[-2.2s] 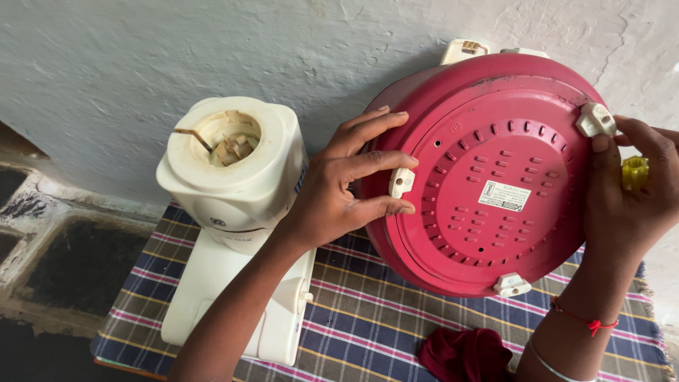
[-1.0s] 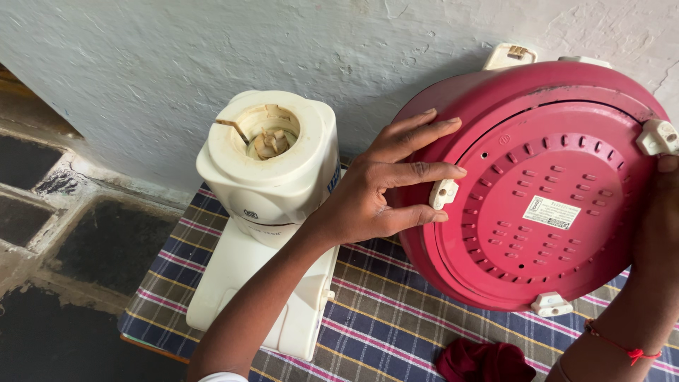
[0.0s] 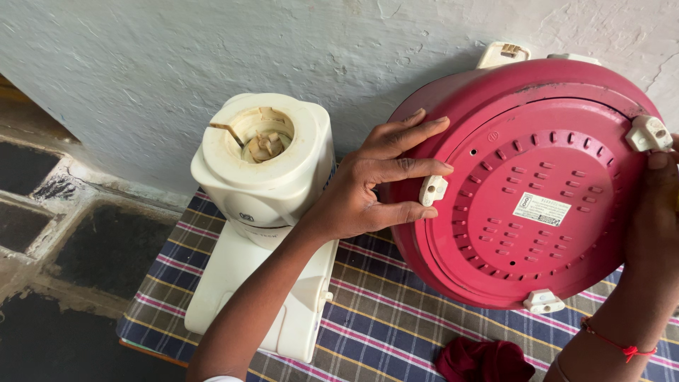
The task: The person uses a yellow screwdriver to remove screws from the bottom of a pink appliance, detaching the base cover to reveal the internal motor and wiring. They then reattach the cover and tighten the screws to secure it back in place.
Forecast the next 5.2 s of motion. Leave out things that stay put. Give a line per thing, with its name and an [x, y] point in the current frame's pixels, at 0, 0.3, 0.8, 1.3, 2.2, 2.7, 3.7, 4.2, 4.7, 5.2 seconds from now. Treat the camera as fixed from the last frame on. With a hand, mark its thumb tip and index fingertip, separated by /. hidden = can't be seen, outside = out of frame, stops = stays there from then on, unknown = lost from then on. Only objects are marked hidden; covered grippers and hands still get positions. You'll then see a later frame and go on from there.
pink rice cooker body: [523, 176] [525, 175] [520, 172] [522, 170] [519, 167] [516, 163] [483, 170] [493, 173] [492, 172] [501, 177]
round pink base cover: [539, 205] [541, 204] [532, 199] [531, 196] [531, 192] [535, 191] [516, 191] [522, 194] [520, 198] [528, 202]
yellow screwdriver: hidden hidden outside outside outside outside [464, 203] [463, 187] [621, 275] [557, 245]
left hand: [431, 221]/[448, 175] [431, 220]/[448, 174] [428, 214]/[445, 169] [421, 210]/[435, 166] [420, 212]/[437, 164] [429, 208]/[449, 164] [432, 209]/[444, 163] [431, 211]/[447, 162] [429, 216]/[443, 165] [434, 217]/[448, 169]
right hand: [662, 156]/[651, 145] [666, 160]/[640, 146] [651, 166]/[662, 159] outside outside [628, 103]/[635, 82] [463, 203]/[432, 179] [455, 195]/[433, 169] [560, 212]/[584, 194] [529, 267]/[550, 230]

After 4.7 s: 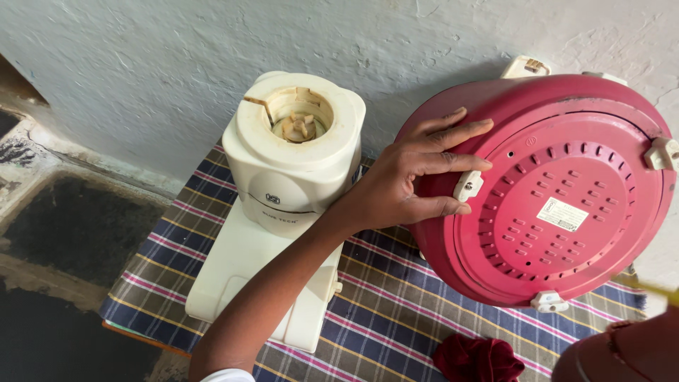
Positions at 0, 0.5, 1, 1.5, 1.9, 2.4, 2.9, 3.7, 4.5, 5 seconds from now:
pink rice cooker body: [535, 185] [541, 190] [542, 186] [542, 186] [541, 192] [547, 186] [547, 188] [559, 161] [567, 166] [569, 166]
round pink base cover: [560, 211] [565, 216] [565, 215] [564, 213] [565, 218] [569, 212] [569, 212] [519, 253] [487, 274] [487, 272]
yellow screwdriver: [652, 289] [580, 259] [580, 262] [582, 264] [576, 270] [572, 239] [582, 235] [561, 221] [568, 259] [584, 239]
left hand: [464, 220]/[487, 172] [467, 221]/[490, 177] [466, 221]/[487, 177] [468, 222]/[487, 177] [468, 220]/[488, 178] [472, 214]/[489, 174] [478, 204]/[487, 186] [482, 204]/[497, 188] [467, 207]/[483, 178] [469, 208]/[488, 187]
right hand: [599, 228]/[623, 214] [552, 277]/[574, 245] [577, 272]/[590, 254] [578, 279]/[599, 268] [581, 277]/[589, 257] [581, 260]/[563, 252] [524, 239]/[571, 212] [535, 234]/[592, 208] [574, 291]/[610, 280] [563, 241]/[623, 243]

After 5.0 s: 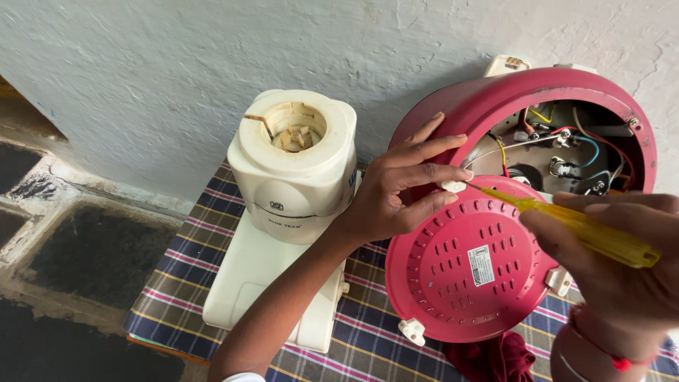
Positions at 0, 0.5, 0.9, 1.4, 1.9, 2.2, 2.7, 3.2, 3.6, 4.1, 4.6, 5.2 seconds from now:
pink rice cooker body: [536, 151] [531, 149] [533, 150] [534, 148] [531, 150] [531, 150] [529, 151] [529, 150] [532, 152] [527, 148] [539, 150] [518, 169]
round pink base cover: [473, 259] [474, 260] [475, 260] [473, 259] [474, 260] [473, 259] [473, 260] [472, 259] [474, 260] [489, 244] [498, 242] [536, 202]
yellow screwdriver: [557, 218] [552, 216] [541, 234] [552, 225] [543, 234] [544, 231] [534, 229] [524, 221] [544, 225] [676, 325] [612, 267] [657, 176]
left hand: [451, 200]/[464, 178] [459, 198]/[465, 181] [459, 197]/[468, 181] [455, 196]/[466, 174] [458, 195]/[469, 180] [457, 195]/[467, 180] [453, 191]/[464, 178] [456, 197]/[459, 172] [456, 201]/[459, 172] [458, 190]/[458, 166] [455, 185]/[454, 155] [459, 195]/[454, 146]
right hand: [538, 221]/[592, 217] [516, 243]/[569, 172] [568, 285]/[555, 255] [542, 245]/[590, 244] [541, 283]/[563, 228] [557, 297]/[591, 254] [533, 287]/[565, 232] [564, 269]/[583, 242] [545, 232]/[608, 227] [622, 262]/[639, 246] [584, 250]/[603, 246] [642, 153]/[647, 155]

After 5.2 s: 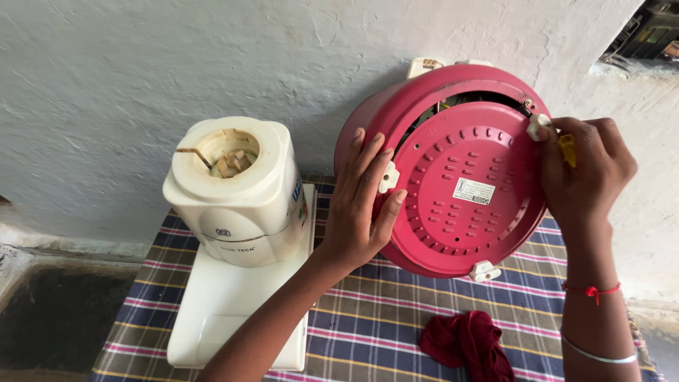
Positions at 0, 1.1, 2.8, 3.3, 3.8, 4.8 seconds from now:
pink rice cooker body: [446, 161] [449, 169] [460, 161] [460, 168] [458, 167] [447, 164]
yellow screwdriver: [567, 149] [576, 161] hidden hidden hidden [488, 199]
left hand: [400, 193]/[387, 148] [433, 224]/[383, 144] [427, 216]/[380, 147] stops
right hand: [551, 130]/[555, 131] [559, 143]/[563, 138] unknown

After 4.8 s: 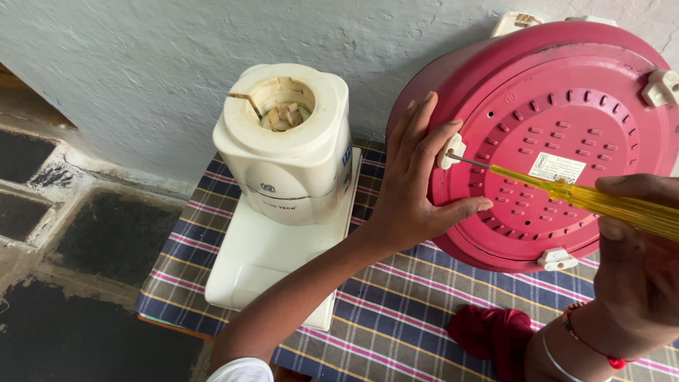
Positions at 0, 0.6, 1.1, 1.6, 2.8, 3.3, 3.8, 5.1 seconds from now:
pink rice cooker body: [530, 143] [536, 143] [539, 145] [541, 151] [543, 159] [525, 155] [521, 162] [510, 153]
round pink base cover: [555, 166] [558, 164] [561, 165] [563, 171] [563, 178] [560, 174] [594, 184] [587, 182]
yellow screwdriver: [573, 193] [547, 188] [527, 185] [525, 206] [509, 202] [554, 174] [589, 187] [590, 180]
left hand: [490, 208]/[453, 127] [493, 208]/[449, 128] [478, 173]/[464, 131] [471, 158]/[476, 147] [455, 159]/[475, 148] [468, 159]/[483, 146] [513, 188]/[522, 135] [511, 171]/[516, 137]
right hand: [623, 217]/[617, 205] [585, 202]/[616, 162] [507, 205]/[557, 186] [534, 238]/[516, 201] [537, 188]/[578, 171] [599, 205]/[553, 191] outside/[631, 176] [602, 212]/[618, 202]

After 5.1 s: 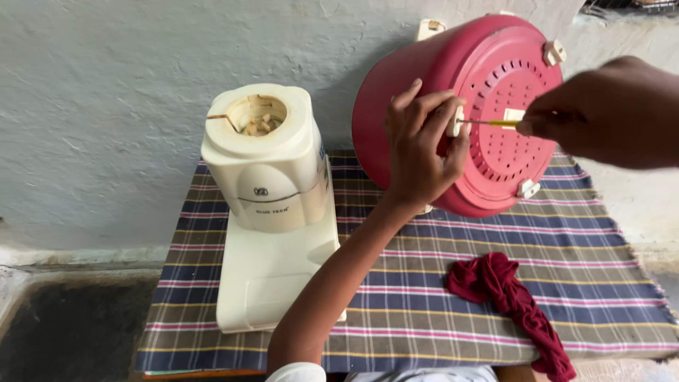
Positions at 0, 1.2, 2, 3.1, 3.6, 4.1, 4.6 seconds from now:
pink rice cooker body: [458, 115] [442, 124] [455, 115] [466, 116] [489, 114] [508, 121] [504, 118]
round pink base cover: [511, 120] [504, 130] [523, 124] [525, 126] [535, 123] [542, 132] [535, 128]
yellow screwdriver: [511, 124] [525, 134] [549, 129] [547, 155] [537, 153] [524, 161] [522, 159]
left hand: [462, 127]/[459, 102] [470, 142]/[471, 113] [489, 146]/[493, 113] [485, 151]/[491, 116] [477, 147]/[485, 119] [473, 147]/[485, 118] [468, 141]/[477, 116]
right hand: [526, 142]/[533, 135] [549, 139]/[550, 141] [572, 138]/[561, 116] [599, 168]/[555, 161] [598, 153]/[550, 158] [581, 168]/[537, 158] [576, 175]/[536, 158]

